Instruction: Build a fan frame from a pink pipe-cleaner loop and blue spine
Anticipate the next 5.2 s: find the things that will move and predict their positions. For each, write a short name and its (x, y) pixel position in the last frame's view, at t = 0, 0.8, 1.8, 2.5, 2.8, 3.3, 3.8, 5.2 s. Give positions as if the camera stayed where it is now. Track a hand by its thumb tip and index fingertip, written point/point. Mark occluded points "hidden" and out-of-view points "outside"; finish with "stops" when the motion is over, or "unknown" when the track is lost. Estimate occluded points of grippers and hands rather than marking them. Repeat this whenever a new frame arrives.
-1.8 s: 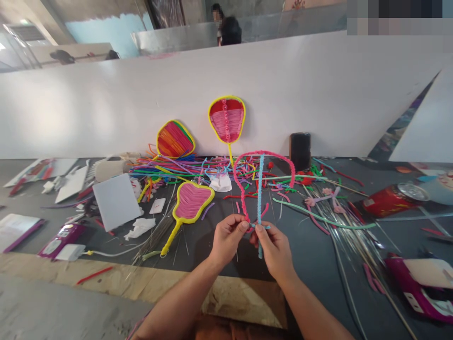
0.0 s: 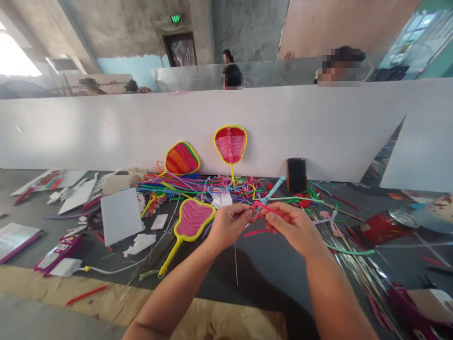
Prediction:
left hand: (255, 211)/(257, 218) (259, 211)/(255, 205) (255, 214)/(255, 206) (258, 212)/(256, 207) (257, 210)/(254, 206) (259, 210)/(254, 208) (251, 215)/(254, 209) (249, 205)/(247, 199)
right hand: (266, 214)/(260, 215) (264, 203)/(258, 201) (269, 202)/(263, 201) (263, 207)/(260, 205) (263, 207)/(258, 205) (263, 209)/(258, 207) (264, 206)/(262, 206) (272, 199)/(263, 203)

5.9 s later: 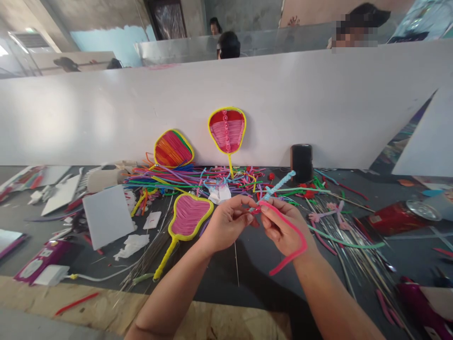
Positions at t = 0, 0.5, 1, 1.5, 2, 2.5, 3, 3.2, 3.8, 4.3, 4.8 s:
pink pipe-cleaner fan frame with blue spine: (258, 210) (256, 210) (257, 208) (256, 206) (254, 213) (258, 209) (257, 210) (254, 209) (254, 218) (252, 216) (240, 210)
left hand: (259, 217)/(256, 209) (258, 215)/(253, 209) (255, 212)/(255, 204) (255, 213)/(255, 203) (254, 210)/(253, 206) (251, 212)/(254, 211) (252, 211)/(254, 214) (248, 209)/(251, 212) (251, 204)/(248, 207) (253, 205)/(250, 205) (237, 203)/(233, 210)
right hand: (261, 203)/(263, 212) (257, 204)/(259, 215) (258, 203)/(259, 214) (255, 202)/(258, 213) (263, 207)/(262, 191) (266, 205)/(260, 204) (266, 205)/(258, 205) (261, 210)/(253, 209) (265, 205)/(259, 204) (263, 205)/(257, 203) (280, 195)/(273, 195)

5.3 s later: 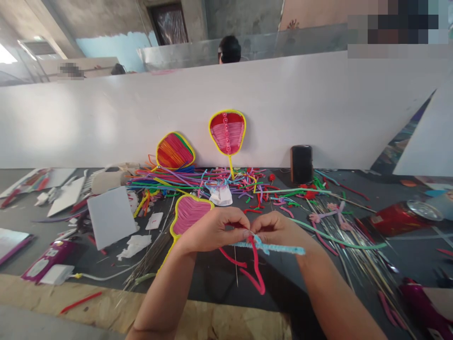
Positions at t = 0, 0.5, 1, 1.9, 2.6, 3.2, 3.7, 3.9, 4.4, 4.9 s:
pink pipe-cleaner fan frame with blue spine: (249, 246) (250, 246) (251, 236) (244, 236) (242, 240) (248, 233) (242, 215) (238, 215) (237, 207) (225, 203)
left hand: (249, 233)/(248, 235) (253, 232)/(254, 236) (249, 230)/(250, 235) (250, 220)/(245, 228) (244, 220)/(245, 227) (252, 227)/(254, 231) (237, 206)/(241, 208) (233, 203)/(236, 207) (246, 208)/(240, 208) (225, 192)/(223, 196)
right hand: (252, 239)/(251, 241) (253, 242)/(251, 245) (254, 229)/(252, 233) (247, 228)/(245, 226) (251, 220)/(253, 220) (268, 214)/(271, 221) (257, 233)/(245, 225) (261, 225)/(250, 221) (260, 216)/(256, 216) (276, 207)/(270, 203)

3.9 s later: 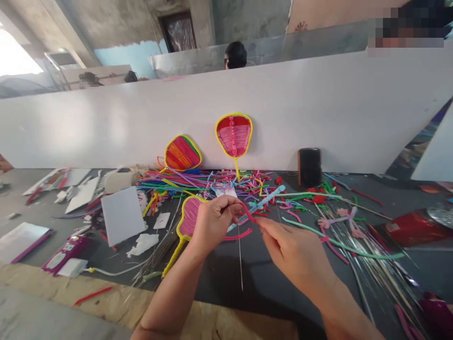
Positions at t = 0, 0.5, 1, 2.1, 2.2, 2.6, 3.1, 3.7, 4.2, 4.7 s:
pink pipe-cleaner fan frame with blue spine: (244, 216) (243, 208) (232, 204) (246, 221) (246, 222) (255, 244) (256, 244) (261, 253) (265, 257) (263, 247)
left hand: (239, 205)/(242, 209) (252, 209)/(246, 209) (231, 193)/(230, 197) (244, 205)/(245, 204) (243, 204)/(245, 207) (259, 222)/(258, 232) (259, 227)/(267, 234) (266, 240)/(272, 251) (269, 247)/(277, 261) (261, 237)/(270, 249)
right hand: (267, 227)/(256, 223) (266, 218)/(262, 218) (283, 210)/(276, 206) (245, 247)/(238, 243) (256, 239)/(244, 231) (274, 214)/(273, 227) (262, 231)/(267, 237) (302, 190)/(300, 195) (330, 189)/(324, 191) (320, 183)/(318, 189)

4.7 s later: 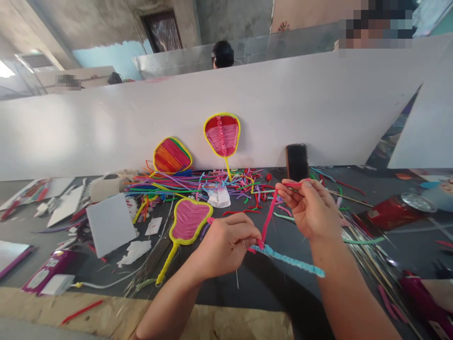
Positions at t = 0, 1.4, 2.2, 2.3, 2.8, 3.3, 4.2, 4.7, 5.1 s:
pink pipe-cleaner fan frame with blue spine: (253, 246) (247, 245) (248, 225) (253, 218) (247, 230) (251, 244) (247, 239) (248, 242) (248, 243)
left hand: (250, 236)/(260, 247) (249, 228)/(255, 236) (245, 214)/(246, 206) (252, 219)/(244, 202) (245, 214)/(248, 209) (252, 219)/(253, 223) (246, 209)/(246, 218) (255, 219)/(251, 221) (256, 224)/(253, 228)
right hand: (303, 178)/(302, 185) (260, 226)/(261, 230) (261, 211)/(262, 218) (264, 205)/(263, 212) (265, 217)/(261, 220) (266, 210)/(265, 214) (264, 220)/(263, 224) (267, 217)/(265, 218) (261, 220)/(261, 224)

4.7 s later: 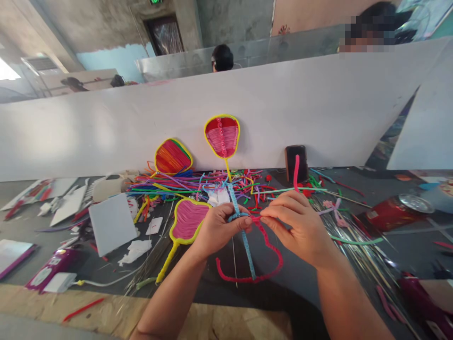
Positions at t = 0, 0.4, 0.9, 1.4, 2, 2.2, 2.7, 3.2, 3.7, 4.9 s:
pink pipe-cleaner fan frame with blue spine: (246, 241) (246, 242) (245, 239) (244, 233) (247, 238) (246, 237) (247, 233) (246, 228) (251, 226) (249, 229)
left hand: (253, 218)/(249, 220) (254, 223)/(251, 227) (254, 220)/(252, 224) (243, 205)/(239, 209) (243, 206)/(245, 207) (245, 209)/(247, 211) (255, 219)/(256, 221) (248, 212)/(250, 214) (250, 212)/(244, 196) (248, 208)/(238, 193)
right hand: (264, 217)/(262, 217) (259, 219)/(259, 223) (254, 223)/(254, 234) (259, 219)/(248, 221) (252, 220)/(242, 219) (257, 216)/(247, 215) (254, 207)/(255, 214) (250, 218)/(245, 208) (255, 212)/(250, 214) (255, 211)/(247, 213)

